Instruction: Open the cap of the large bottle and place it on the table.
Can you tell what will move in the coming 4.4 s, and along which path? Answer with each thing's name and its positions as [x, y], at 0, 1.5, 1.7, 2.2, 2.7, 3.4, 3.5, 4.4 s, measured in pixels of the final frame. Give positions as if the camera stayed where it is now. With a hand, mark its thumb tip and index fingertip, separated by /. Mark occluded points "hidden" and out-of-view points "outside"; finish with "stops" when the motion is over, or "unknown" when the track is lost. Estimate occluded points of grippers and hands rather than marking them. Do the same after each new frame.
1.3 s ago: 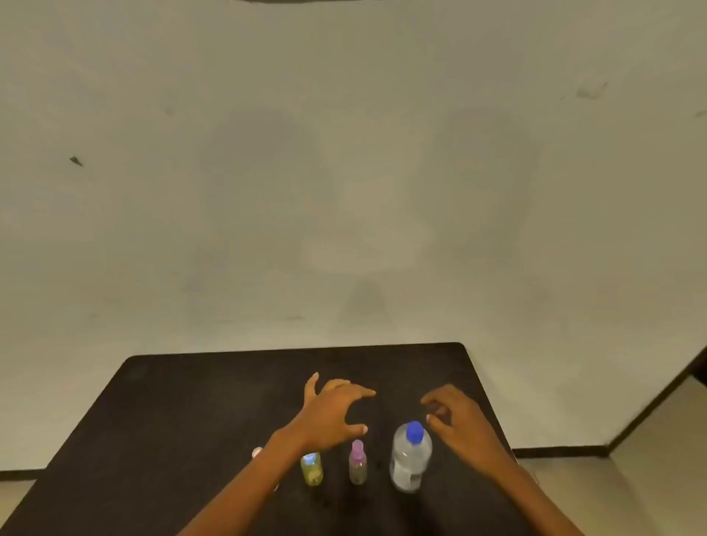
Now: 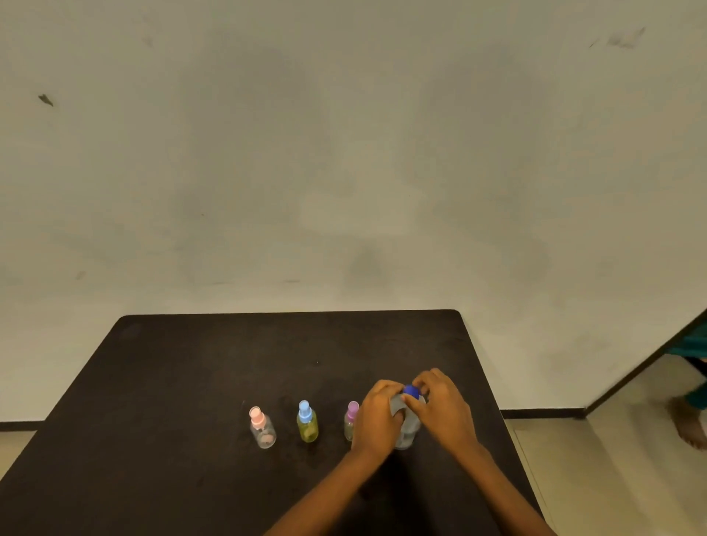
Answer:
blue screw cap: [411, 392] [411, 391] [412, 390] [410, 392] [411, 393] [412, 392] [412, 392] [428, 387]
left hand: [403, 402]/[405, 382] [425, 431]/[412, 405] [427, 427]/[415, 399] [419, 419]/[410, 395] [387, 396]/[405, 391] [369, 382]/[373, 359] [363, 380]/[367, 358] [405, 404]/[416, 385]
right hand: [399, 391]/[410, 381] [402, 398]/[399, 384] [400, 391]/[410, 381] [400, 399]/[400, 375] [396, 398]/[399, 377] [401, 392]/[407, 385] [401, 395]/[403, 383] [423, 391]/[427, 381]

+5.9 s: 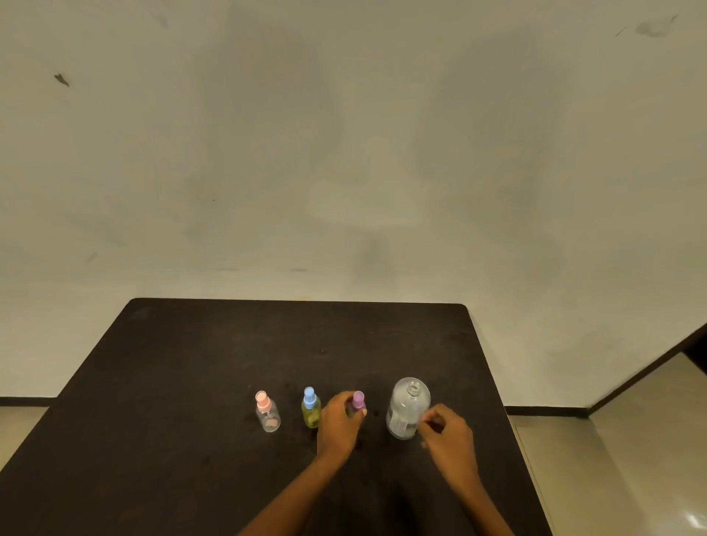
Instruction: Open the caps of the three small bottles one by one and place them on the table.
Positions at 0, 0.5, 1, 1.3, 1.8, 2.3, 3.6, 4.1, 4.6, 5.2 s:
purple spray cap with tube: [358, 400] [350, 356] [354, 336] [356, 336] [356, 340] [362, 334] [370, 333] [368, 333] [368, 334] [288, 300]
small pale tinted bottle: [355, 417] [374, 390] [374, 379] [373, 381] [378, 382] [378, 378] [380, 376] [379, 377] [379, 378] [358, 394]
left hand: [365, 407]/[364, 400] [366, 367]/[368, 361] [366, 346]/[366, 337] [366, 346]/[362, 337] [373, 349]/[364, 344] [372, 349]/[342, 309] [356, 330]/[348, 300] [356, 333]/[345, 300] [367, 344]/[349, 301] [294, 310]/[282, 280]
right hand: [419, 425]/[419, 426] [372, 399]/[377, 376] [365, 394]/[374, 366] [361, 394]/[373, 370] [363, 399]/[378, 370] [364, 393]/[381, 374] [366, 393]/[384, 372] [364, 393]/[382, 372] [365, 394]/[382, 374] [347, 414]/[360, 389]

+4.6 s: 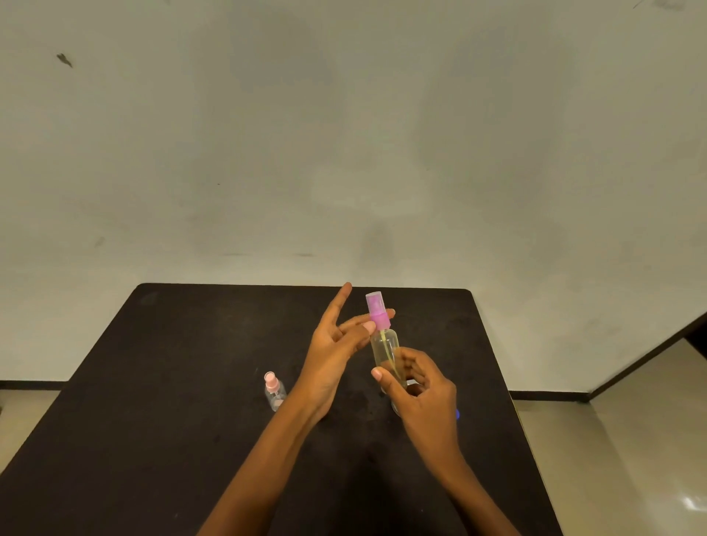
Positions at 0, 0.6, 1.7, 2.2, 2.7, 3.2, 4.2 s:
purple spray cap with tube: [378, 312] [299, 279] [234, 427] stops
small pale tinted bottle: [388, 355] [368, 370] [356, 397] stops
light blue spray cap with tube: hidden [316, 377] [316, 377] [318, 376] [323, 351] [326, 327] [363, 323]
small yellow bottle: hidden [318, 395] [318, 395] [314, 397] [320, 378] [352, 370] [382, 369]
left hand: [376, 322]/[357, 281] [304, 290]/[291, 260] [247, 432]/[241, 413] [220, 404]/[215, 400] [240, 360]/[245, 343] [334, 334]/[342, 318] [375, 332]/[372, 320]
right hand: [373, 371]/[391, 352] [356, 391]/[369, 366] [350, 407]/[358, 392] [309, 385]/[324, 366] [312, 367]/[319, 361] [325, 364]/[335, 337] [356, 359]/[372, 336]

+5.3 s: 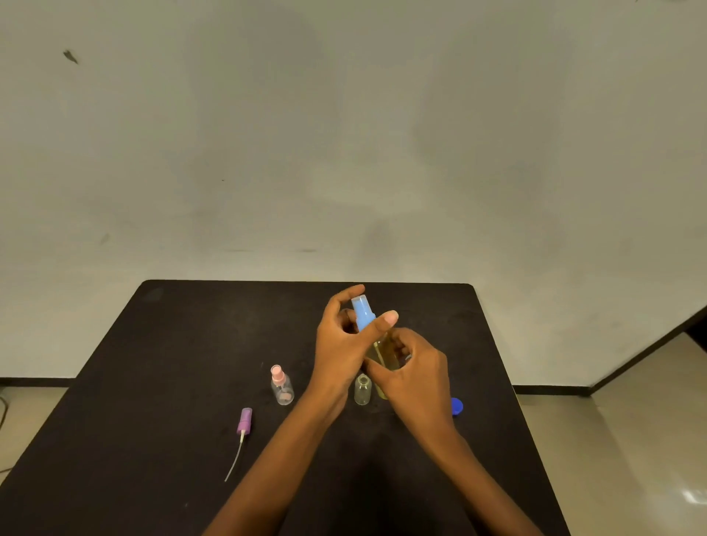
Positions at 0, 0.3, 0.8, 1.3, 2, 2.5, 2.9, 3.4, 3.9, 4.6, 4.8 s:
light blue spray cap with tube: [363, 312] [378, 306] [378, 306] [375, 306] [377, 307] [294, 270] [223, 357] [219, 411] [222, 413] [205, 415] [206, 416]
small yellow bottle: [383, 356] [387, 354] [385, 354] [381, 353] [382, 356] [363, 373] [340, 356] [322, 385] [323, 394] stops
left hand: [395, 313]/[366, 280] [372, 306]/[360, 275] [371, 303]/[361, 269] [374, 302]/[356, 265] [374, 319]/[355, 276] [299, 278]/[283, 251] [226, 366]/[224, 342] [222, 418]/[223, 397] [230, 413]/[226, 393] [199, 404]/[202, 405] [192, 404]/[196, 406]
right hand: [357, 351]/[374, 331] [360, 346]/[382, 329] [360, 345]/[380, 327] [356, 345]/[375, 326] [357, 349]/[376, 330] [338, 372]/[356, 352] [324, 358]/[334, 340] [312, 390]/[319, 380] [298, 392]/[323, 354] [274, 384]/[281, 371] [273, 378]/[281, 366]

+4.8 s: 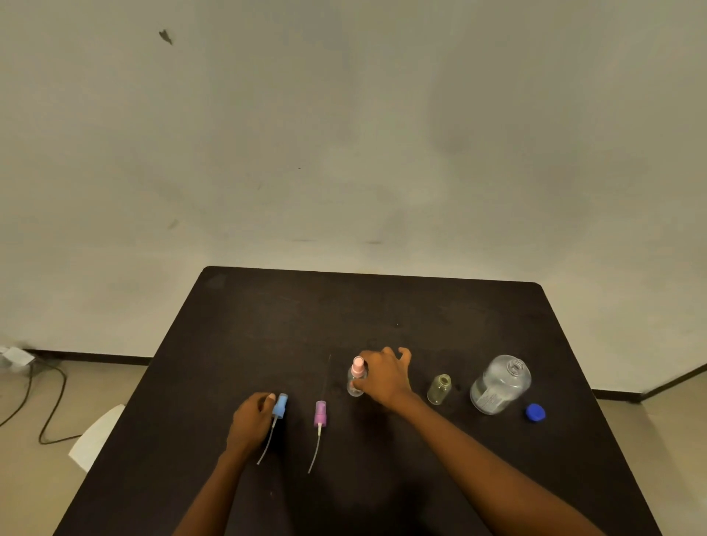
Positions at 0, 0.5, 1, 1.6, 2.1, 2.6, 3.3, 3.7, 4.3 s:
pink spray cap with tube: [358, 366] [372, 346] [420, 334] [478, 330] [484, 330] [487, 322] stops
small clear bottle: [356, 384] [371, 377] [446, 381] [501, 380] [500, 365] [501, 370] [491, 375] stops
left hand: [270, 395]/[271, 397] [284, 379]/[283, 369] [423, 341]/[426, 330] [483, 336]/[481, 325] [488, 334]/[486, 326] [485, 326]/[491, 316] [493, 333]/[485, 325] [486, 329]/[484, 315] [485, 331]/[464, 298]
right hand: [354, 374]/[359, 363] [364, 367]/[371, 356] [420, 363]/[422, 345] [489, 368]/[488, 363] [489, 366]/[492, 350] [486, 362]/[500, 350] [480, 364]/[484, 348] stops

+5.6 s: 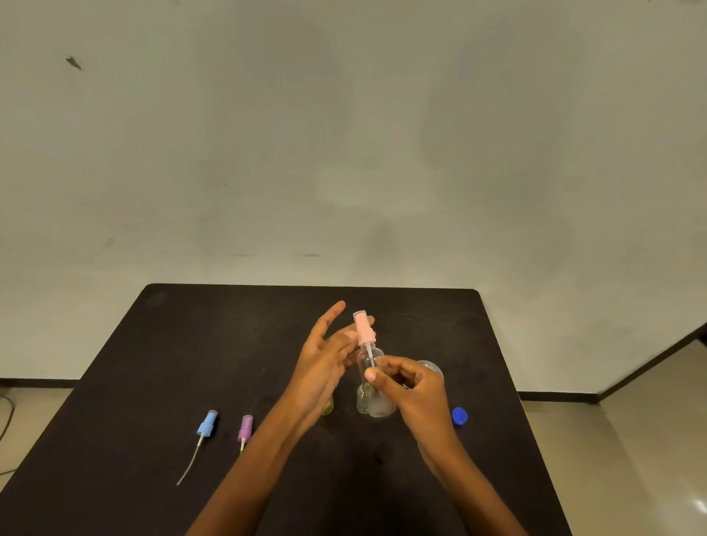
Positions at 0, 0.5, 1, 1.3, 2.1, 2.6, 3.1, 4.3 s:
pink spray cap with tube: [365, 328] [337, 327] [208, 367] [208, 413] [220, 425] [212, 425] [211, 424] [207, 430]
small clear bottle: [377, 382] [363, 398] [316, 414] [281, 402] [285, 397] [291, 402] stops
left hand: [357, 332]/[349, 301] [342, 335]/[331, 308] [220, 371]/[211, 357] [220, 418]/[216, 396] [231, 431]/[230, 397] [215, 409]/[217, 398] [214, 421]/[206, 407] [369, 405]/[355, 367]
right hand: [367, 373]/[373, 358] [354, 390]/[359, 379] [309, 413]/[318, 403] [275, 412]/[276, 389] [276, 414]/[291, 370] [297, 422]/[318, 381] [306, 428]/[314, 396] [414, 435]/[407, 431]

